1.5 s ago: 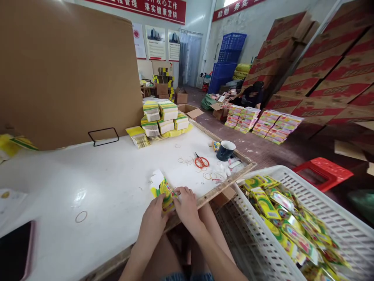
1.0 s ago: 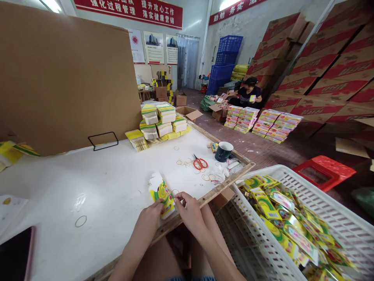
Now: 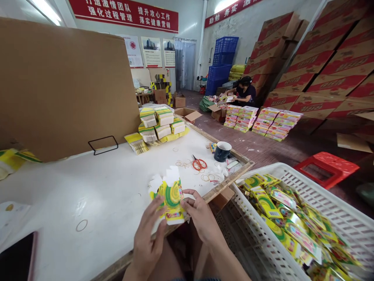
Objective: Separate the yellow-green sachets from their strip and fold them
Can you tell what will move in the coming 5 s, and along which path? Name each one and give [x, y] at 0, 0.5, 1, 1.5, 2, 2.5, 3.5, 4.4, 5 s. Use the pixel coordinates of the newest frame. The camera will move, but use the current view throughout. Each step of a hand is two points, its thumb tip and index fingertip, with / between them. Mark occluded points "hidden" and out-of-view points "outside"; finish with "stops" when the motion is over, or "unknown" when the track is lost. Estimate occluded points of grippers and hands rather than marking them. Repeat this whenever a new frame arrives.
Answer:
yellow-green paper carton: [172, 198] [172, 218] [171, 214] [171, 226] [178, 242] [174, 228] [175, 231] hidden hidden
left hand: [163, 218]/[167, 203] [163, 220]/[175, 206] [168, 206]/[166, 197] [165, 223]/[161, 196] [172, 235]/[167, 200] [172, 222]/[169, 204] [174, 222]/[170, 201] [164, 219]/[165, 205] [161, 218]/[165, 202]
right hand: [180, 198]/[182, 193] [179, 207]/[179, 212] [176, 209]/[177, 219] [179, 218]/[177, 197] [181, 213]/[178, 220] [181, 219]/[178, 202] [175, 220]/[175, 203] [197, 196]/[193, 195] [171, 207]/[171, 202]

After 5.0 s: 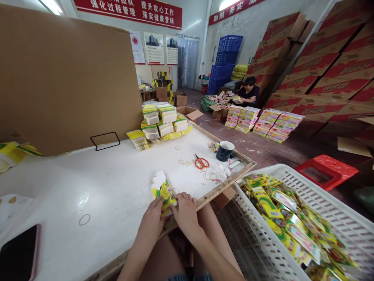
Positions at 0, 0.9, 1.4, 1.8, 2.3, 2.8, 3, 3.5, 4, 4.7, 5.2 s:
yellow-green paper carton: [164, 192] [163, 191] [164, 189] [168, 191] [176, 195] [172, 204] [171, 205] [175, 211] [178, 224] [183, 224] [178, 221]
left hand: [164, 216]/[167, 200] [159, 206]/[166, 205] [155, 197]/[154, 191] [163, 195]/[165, 199] [160, 199]/[155, 195] [166, 200]/[172, 191] [166, 197]/[169, 192] [171, 206]/[163, 186] [171, 217]/[171, 195] [178, 216]/[179, 198] [175, 211]/[174, 192]
right hand: [174, 204]/[174, 200] [176, 194]/[174, 203] [174, 193]/[175, 190] [178, 194]/[177, 192] [185, 194]/[186, 195] [179, 201]/[178, 202] [175, 203]/[174, 207] [178, 205]/[180, 187] [182, 209]/[180, 201] [190, 204]/[181, 203] [182, 209]/[184, 198]

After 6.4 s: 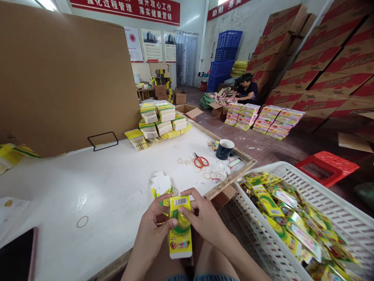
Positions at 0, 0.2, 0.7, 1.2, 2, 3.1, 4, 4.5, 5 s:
yellow-green paper carton: [181, 227] [184, 227] [183, 221] [190, 227] hidden hidden hidden hidden hidden
yellow-green paper carton: [162, 187] [162, 187] [162, 187] [162, 187] [164, 208] [176, 224] [178, 231] [186, 230] hidden
left hand: [180, 217]/[172, 196] [183, 218]/[174, 198] [180, 211]/[177, 195] [183, 212]/[184, 203] [166, 217]/[165, 213] [175, 217]/[170, 197] [180, 222]/[179, 203] [186, 221]/[183, 202] [167, 214]/[168, 198]
right hand: [183, 207]/[181, 197] [187, 200]/[184, 199] [188, 202]/[186, 191] [192, 204]/[185, 200] [172, 209]/[163, 195] [184, 208]/[180, 200] [183, 215]/[181, 203] [187, 206]/[181, 202] [213, 192]/[209, 190]

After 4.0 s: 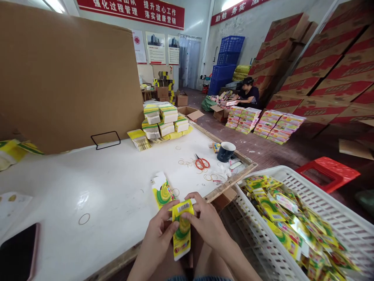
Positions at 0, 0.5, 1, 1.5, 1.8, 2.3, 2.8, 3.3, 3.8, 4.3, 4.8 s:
yellow-green paper carton: [182, 229] [190, 228] hidden hidden hidden hidden hidden hidden hidden hidden hidden
yellow-green paper carton: [162, 191] [162, 191] [164, 194] [164, 194] [163, 194] [173, 192] [170, 206] [175, 207] [178, 225] [183, 229] [181, 225]
left hand: [182, 221]/[181, 203] [188, 220]/[185, 202] [168, 214]/[169, 198] [162, 218]/[170, 206] [157, 217]/[169, 208] [162, 214]/[167, 202] [167, 206]/[172, 197] [174, 206]/[161, 193] [175, 222]/[172, 201] [180, 227]/[175, 198] [181, 221]/[178, 197]
right hand: [184, 215]/[183, 202] [189, 206]/[183, 201] [215, 193]/[211, 191] [179, 200]/[176, 206] [178, 201]/[174, 205] [180, 197]/[180, 195] [179, 206]/[180, 206] [183, 204]/[183, 207] [184, 215]/[180, 200] [189, 206]/[182, 197] [187, 213]/[183, 202]

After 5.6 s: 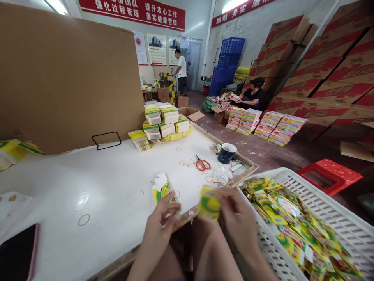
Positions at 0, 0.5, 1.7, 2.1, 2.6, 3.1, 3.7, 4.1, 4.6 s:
yellow-green paper carton: [162, 190] [164, 195] [178, 194] [174, 216] [176, 212] [182, 234] [182, 231] [182, 233] [185, 232]
left hand: [177, 214]/[175, 196] [160, 217]/[168, 205] [164, 216]/[167, 204] [166, 209]/[175, 201] [173, 206]/[159, 193] [179, 225]/[178, 206] [180, 222]/[180, 203] [182, 220]/[181, 198] [183, 221]/[182, 201]
right hand: [221, 195]/[218, 193] [212, 193]/[211, 193] [186, 200]/[183, 209] [181, 212]/[176, 222] [182, 211]/[182, 223] [186, 212]/[183, 212] [188, 213]/[183, 205] [186, 218]/[184, 204] [190, 212]/[185, 207]

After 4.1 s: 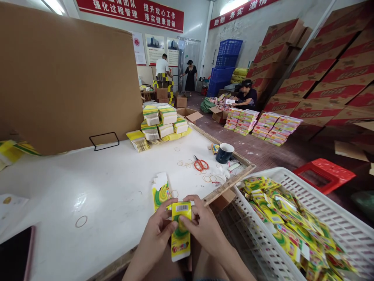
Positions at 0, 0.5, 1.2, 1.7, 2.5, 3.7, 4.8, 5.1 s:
yellow-green paper carton: [161, 192] [161, 192] [164, 196] [163, 194] [174, 222] [186, 238] [192, 237] hidden
left hand: [181, 219]/[180, 197] [182, 220]/[181, 200] [160, 217]/[164, 202] [155, 212]/[162, 212] [170, 213]/[178, 202] [184, 229]/[184, 207] [191, 225]/[190, 206] [166, 215]/[163, 192]
right hand: [185, 216]/[183, 203] [189, 211]/[184, 206] [213, 199]/[210, 198] [186, 206]/[184, 210] [181, 212]/[181, 215] [192, 211]/[183, 208] [194, 211]/[191, 210] [254, 194]/[256, 190]

